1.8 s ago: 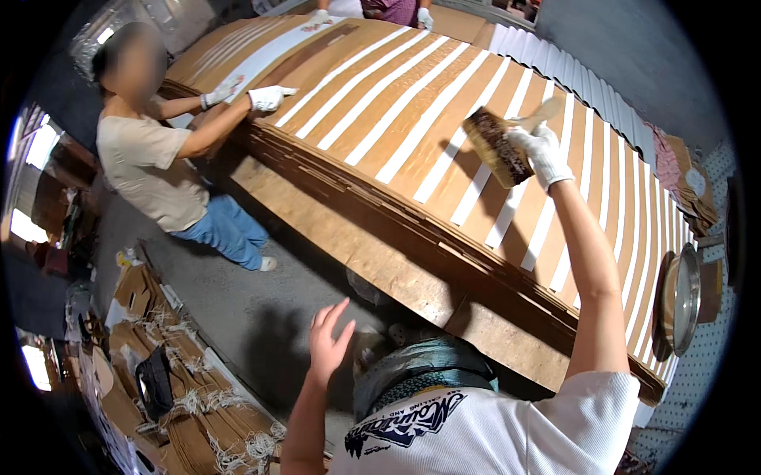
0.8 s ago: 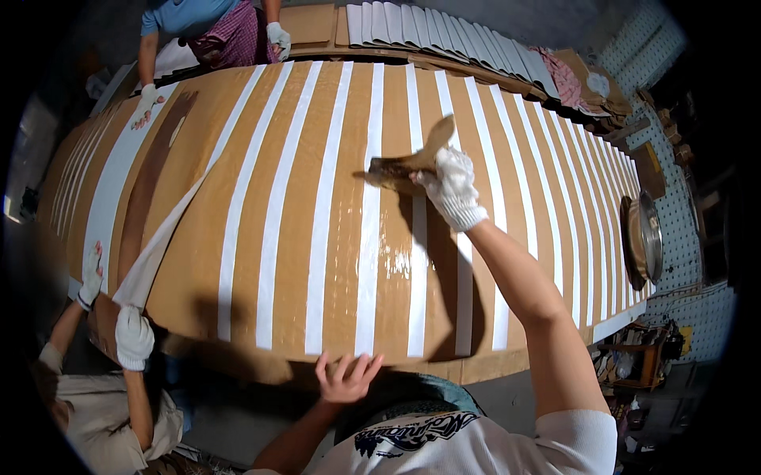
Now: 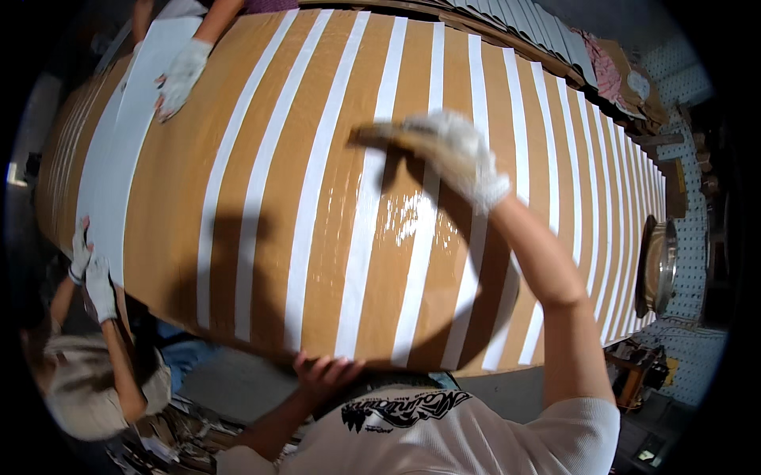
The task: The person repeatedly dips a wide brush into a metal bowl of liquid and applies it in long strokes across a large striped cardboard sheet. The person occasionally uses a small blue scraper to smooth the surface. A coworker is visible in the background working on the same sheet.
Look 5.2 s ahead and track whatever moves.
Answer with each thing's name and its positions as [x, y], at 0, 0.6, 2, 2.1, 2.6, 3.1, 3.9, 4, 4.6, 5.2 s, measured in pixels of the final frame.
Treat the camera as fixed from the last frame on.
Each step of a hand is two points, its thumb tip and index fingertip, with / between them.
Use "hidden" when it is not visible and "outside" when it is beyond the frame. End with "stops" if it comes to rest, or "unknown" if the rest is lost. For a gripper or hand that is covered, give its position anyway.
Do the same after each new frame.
wide wooden-handled brush: [407, 140] [396, 323] [484, 173] [483, 125] [477, 40] [485, 333] [495, 306] [511, 306] [504, 206] [481, 39]
left hand: [351, 368]/[359, 363] [344, 366]/[368, 356] [370, 372]/[388, 360] [374, 372]/[386, 363] [370, 386]/[381, 376] [366, 364]/[385, 357] [358, 366]/[384, 350] [360, 366]/[387, 349] [344, 374]/[363, 355] unknown
right hand: [416, 152]/[397, 133] [404, 325]/[393, 307] [497, 185]/[506, 169] [498, 135]/[507, 122] [486, 50]/[493, 39] [488, 324]/[483, 314] [518, 316]/[511, 309] [524, 312]/[515, 303] [515, 221]/[528, 204] [492, 49]/[500, 40]

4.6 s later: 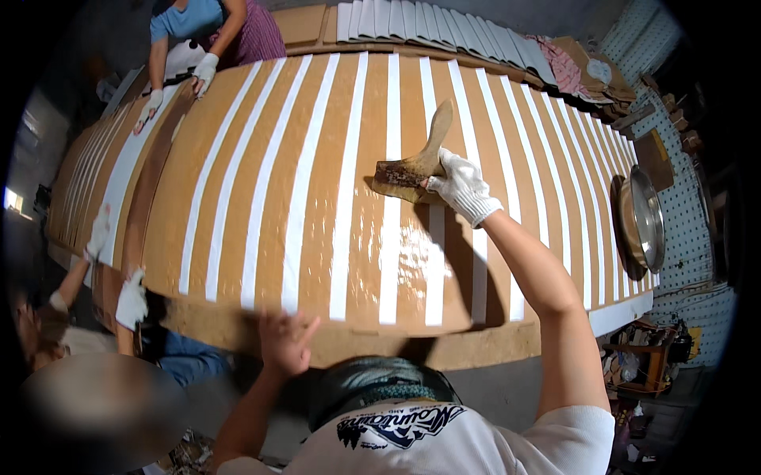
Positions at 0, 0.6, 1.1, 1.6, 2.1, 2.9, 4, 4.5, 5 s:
wide wooden-handled brush: [413, 172] [403, 63] [364, 70] [353, 60] [324, 57] [356, 229] [385, 296] [365, 289] [368, 81]
right hand: [426, 183]/[435, 166] [408, 65]/[413, 55] [369, 67]/[367, 54] [354, 55]/[354, 43] [329, 54]/[334, 44] [350, 250]/[341, 236] [384, 295]/[371, 285] [389, 297]/[388, 287] [376, 87]/[379, 76]

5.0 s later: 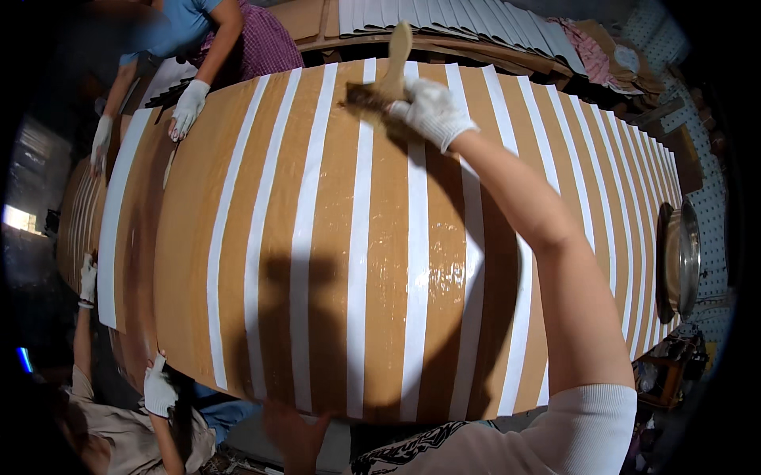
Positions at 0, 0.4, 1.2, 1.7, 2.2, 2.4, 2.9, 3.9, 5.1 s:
wide wooden-handled brush: [380, 93] [412, 51] [374, 43] [317, 355] [377, 368] [439, 278] [527, 265] [578, 298] [646, 279]
left hand: [335, 419]/[279, 401] [342, 414]/[276, 398] [342, 414]/[278, 396] [337, 404]/[286, 395] [335, 394]/[281, 389] [338, 393]/[286, 382] [338, 391]/[282, 381] [474, 431]/[485, 419] [496, 411]/[516, 385]
right hand: [392, 108]/[394, 91] [424, 60]/[427, 47] [380, 54]/[385, 41] [330, 375]/[309, 362] [409, 392]/[385, 382] [458, 348]/[463, 335] [545, 325]/[553, 311] [612, 346]/[614, 334] [673, 296]/[666, 286]

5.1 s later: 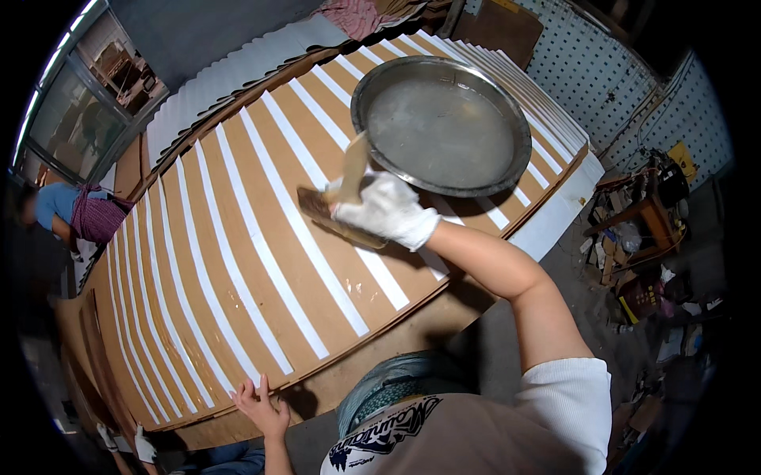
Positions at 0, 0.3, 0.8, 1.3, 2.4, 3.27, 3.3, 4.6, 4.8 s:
wide wooden-handled brush: [341, 208] [435, 93] [465, 98] [394, 105] [165, 203] [223, 373] [228, 380] [229, 287] [263, 369]
left hand: [279, 402]/[263, 376] [280, 406]/[263, 380] [288, 405]/[271, 379] [291, 415]/[285, 389] [261, 418]/[250, 409] [246, 416]/[238, 404] [245, 416]/[236, 403] [250, 417]/[243, 397] [256, 415]/[249, 395]
right hand: [339, 206]/[352, 196] [434, 95]/[450, 97] [469, 77]/[464, 79] [407, 91]/[393, 95] [158, 211]/[156, 198] [207, 364]/[194, 365] [215, 378]/[203, 379] [227, 311]/[224, 300] [245, 366]/[237, 363]

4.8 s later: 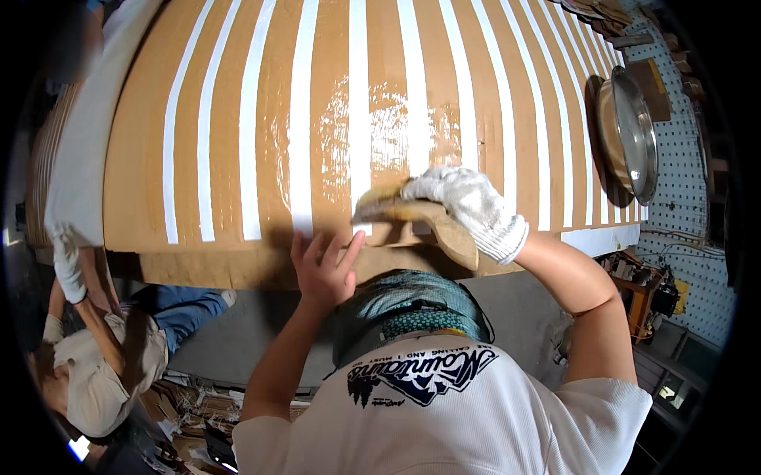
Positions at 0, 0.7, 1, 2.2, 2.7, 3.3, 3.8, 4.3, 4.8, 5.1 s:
wide wooden-handled brush: [407, 211] outside outside [453, 163] [386, 186] [366, 226] outside outside outside outside
left hand: [342, 268]/[362, 238] [354, 289]/[359, 275] [351, 286]/[355, 275] [339, 270]/[362, 237] [302, 264]/[308, 232] [306, 263]/[309, 237] [315, 279]/[311, 271] [307, 281]/[307, 269] [308, 287]/[311, 272] [314, 295]/[319, 279]
right hand: [428, 200]/[411, 191] outside outside [462, 183]/[461, 166] [401, 199]/[384, 176] [389, 217]/[372, 202] outside outside outside outside

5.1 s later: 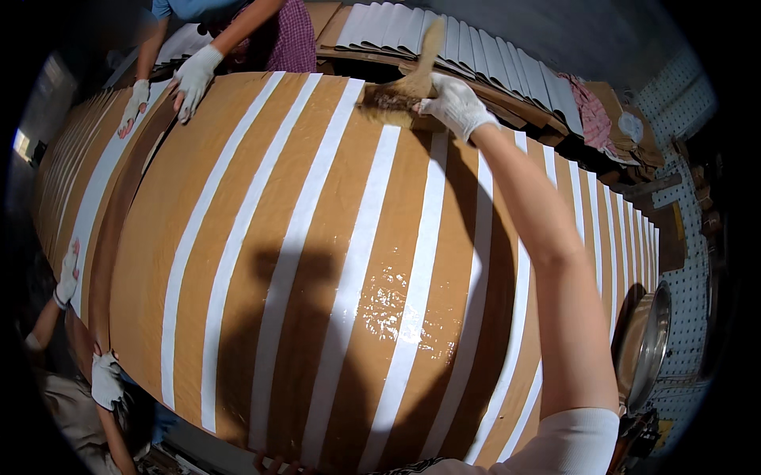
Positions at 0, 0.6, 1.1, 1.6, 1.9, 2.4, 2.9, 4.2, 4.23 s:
wide wooden-handled brush: [401, 97] [379, 49] [364, 102] [547, 163] [272, 162] [570, 261] [265, 321] [398, 432] [428, 405]
left hand: [296, 469]/[306, 465] [321, 469]/[316, 463] [301, 452]/[299, 442] [306, 456]/[307, 456] [312, 455]/[310, 455] [304, 452]/[308, 452] [311, 448]/[312, 454] [295, 455]/[306, 446] [296, 455]/[306, 446]
right hand: [418, 104]/[419, 84] [378, 62]/[393, 50] [358, 111]/[376, 102] [549, 160]/[559, 149] [273, 180]/[283, 146] [571, 263]/[581, 254] [289, 341]/[303, 298] [421, 444]/[414, 431] [447, 423]/[445, 410]

